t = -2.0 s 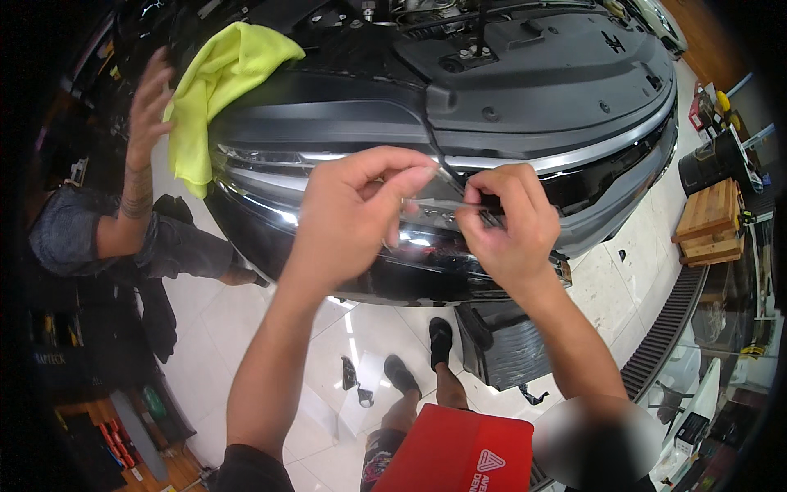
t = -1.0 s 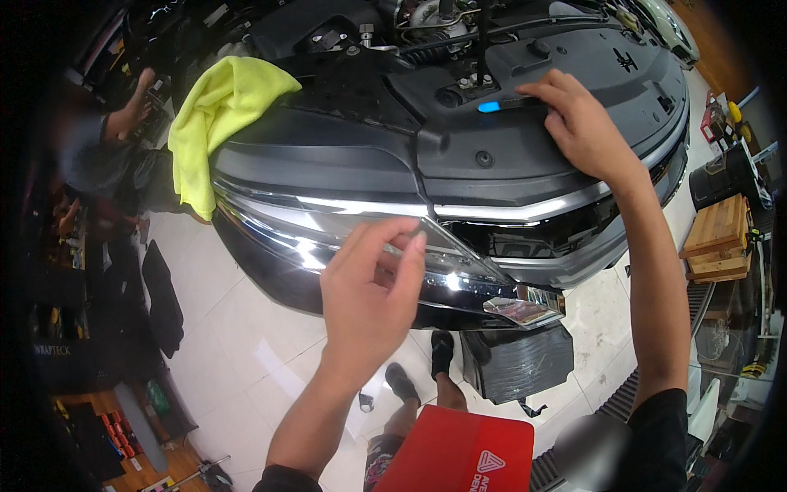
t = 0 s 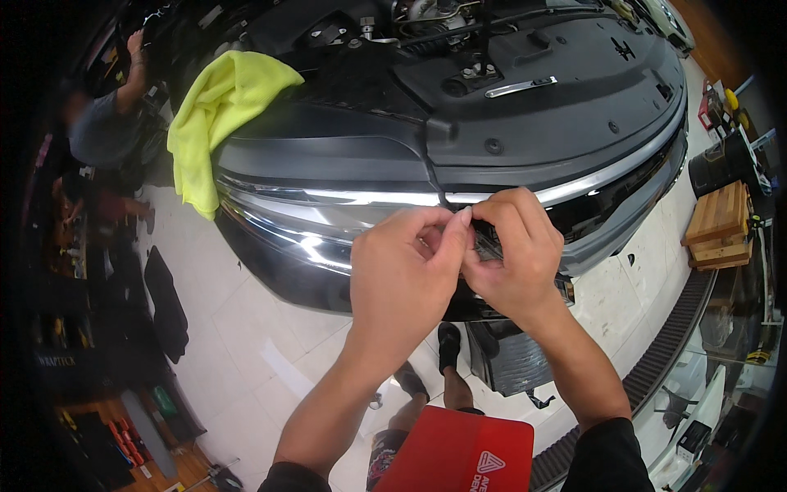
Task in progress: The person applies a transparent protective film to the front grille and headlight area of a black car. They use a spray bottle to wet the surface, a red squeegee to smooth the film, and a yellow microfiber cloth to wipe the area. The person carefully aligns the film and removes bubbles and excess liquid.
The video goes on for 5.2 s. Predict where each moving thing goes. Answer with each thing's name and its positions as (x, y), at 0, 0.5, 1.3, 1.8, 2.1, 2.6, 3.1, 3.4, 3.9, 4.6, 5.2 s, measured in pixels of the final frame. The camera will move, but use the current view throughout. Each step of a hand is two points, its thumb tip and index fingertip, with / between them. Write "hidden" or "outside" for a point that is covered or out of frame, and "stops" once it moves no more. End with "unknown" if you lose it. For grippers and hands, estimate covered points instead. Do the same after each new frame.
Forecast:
red squeegee: (462, 454) (462, 454) (474, 442) (479, 442) (490, 376) (520, 255) (520, 267) (527, 264) (518, 265) (489, 376) (524, 243)
left hand: (458, 221)/(453, 224) (454, 223)/(448, 221) (443, 227)/(445, 218) (442, 225)/(443, 218) (442, 224)/(441, 217) (449, 234)/(452, 228) (442, 236)/(451, 227) (447, 237)/(451, 228) (444, 231)/(450, 222) (448, 224)/(448, 219) (448, 224)/(452, 216)
right hand: (470, 223)/(478, 214) (525, 291)/(528, 270) (518, 420)/(516, 416) (495, 447)/(483, 446) (511, 371)/(494, 337) (529, 280)/(510, 240) (531, 283)/(486, 214) (537, 279)/(493, 212) (534, 276)/(507, 234) (485, 393)/(477, 364) (513, 273)/(490, 236)

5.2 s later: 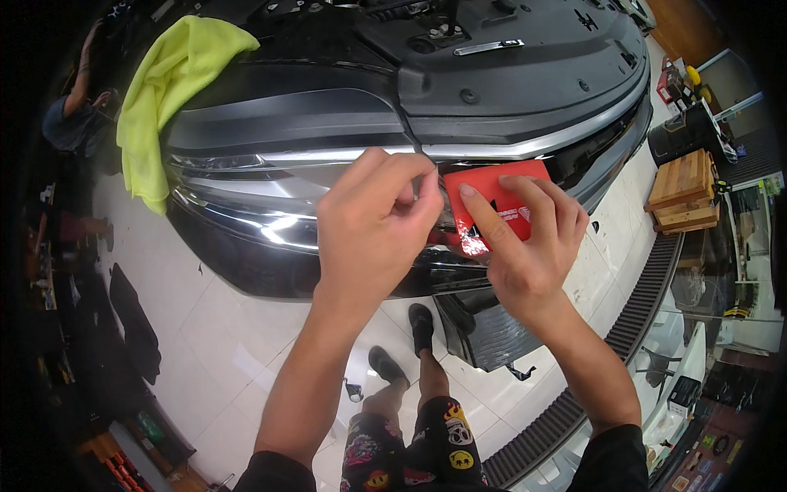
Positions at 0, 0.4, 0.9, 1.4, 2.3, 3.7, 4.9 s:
red squeegee: (498, 207) (486, 206) (481, 206) (457, 187) (478, 187) (453, 441) (279, 377)
left hand: (423, 184)/(428, 173) (421, 181)/(426, 169) (418, 180)/(425, 167) (396, 177)/(383, 146) (405, 182)/(387, 145) (400, 181)/(386, 151) (399, 191)/(384, 162)
right hand: (495, 234)/(470, 193) (485, 231)/(459, 183) (474, 221)/(463, 176) (477, 214)/(473, 172) (488, 216)/(463, 164) (464, 461)/(452, 460) (501, 305)/(494, 290)

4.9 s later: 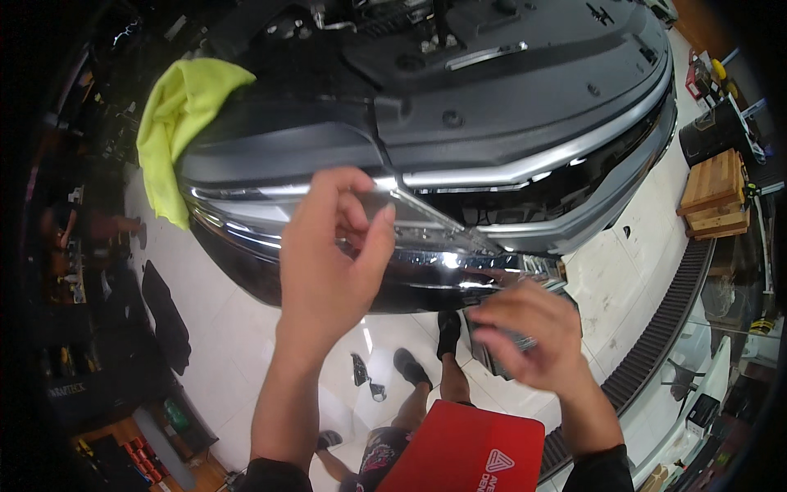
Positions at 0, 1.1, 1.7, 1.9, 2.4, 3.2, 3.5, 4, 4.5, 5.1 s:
slim utility knife with blue tip: (487, 54) (489, 274) (381, 298) (377, 291) (384, 235) (347, 230) (343, 230) (340, 224) (337, 225) (331, 228)
left hand: (387, 217)/(370, 190) (366, 199)/(384, 178) (391, 142)/(405, 155) (414, 136)/(442, 138) (401, 117)/(430, 108) (406, 121)/(435, 110) (406, 123)/(434, 117) (408, 121)/(434, 119) (406, 122)/(434, 118) (411, 129)/(434, 126)
right hand: (487, 332)/(478, 318) (478, 278)/(501, 248) (338, 321)/(358, 303) (339, 316)/(357, 299) (346, 267)/(360, 251) (325, 243)/(328, 246) (324, 241)/(323, 241) (326, 237)/(322, 236) (327, 238)/(323, 243) (320, 225)/(315, 236)

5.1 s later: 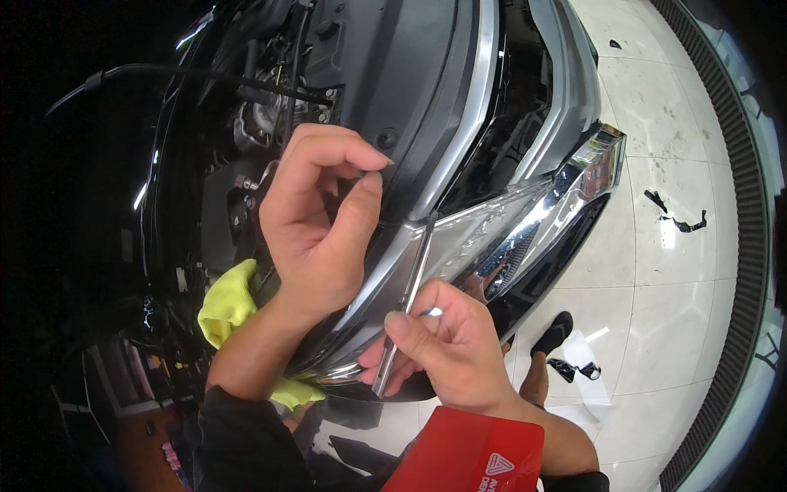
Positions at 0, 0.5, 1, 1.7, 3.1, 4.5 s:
slim utility knife with blue tip: (407, 304) (407, 303) (401, 313) (387, 331) (542, 224) (532, 233)
left hand: (369, 183)/(374, 163) (372, 185)/(378, 164) (378, 183)/(383, 163) (374, 187)/(376, 169) (421, 243)/(415, 231) (405, 228)/(399, 232)
right hand: (391, 312)/(400, 321) (390, 313)/(403, 321) (394, 304)/(389, 316) (399, 333)/(380, 334) (561, 243)/(544, 241) (539, 257)/(527, 240)

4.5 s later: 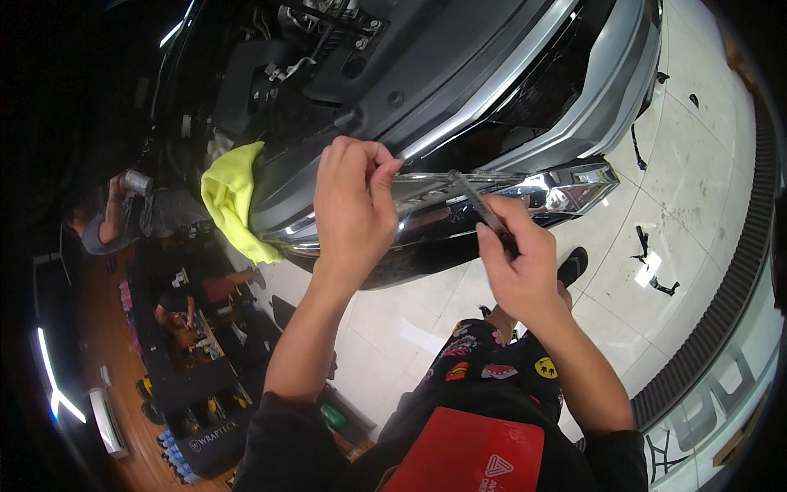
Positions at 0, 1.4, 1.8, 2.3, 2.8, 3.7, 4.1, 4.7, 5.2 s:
slim utility knife with blue tip: (484, 212) (437, 184) (436, 179) (442, 180) (439, 178) (483, 161) (477, 187) (469, 156) (460, 151)
left hand: (389, 163)/(383, 165) (399, 159)/(398, 157) (395, 163)/(397, 152) (394, 164)/(400, 153) (391, 176)/(395, 165) (395, 184)/(395, 172) (386, 180)/(389, 168) stops
right hand: (480, 231)/(477, 214) (412, 180)/(422, 165) (415, 176)/(423, 168) (416, 177)/(424, 169) (417, 178)/(424, 168) (447, 177)/(461, 155) (486, 218)/(477, 181) (527, 148)/(493, 129) (519, 147)/(482, 131)

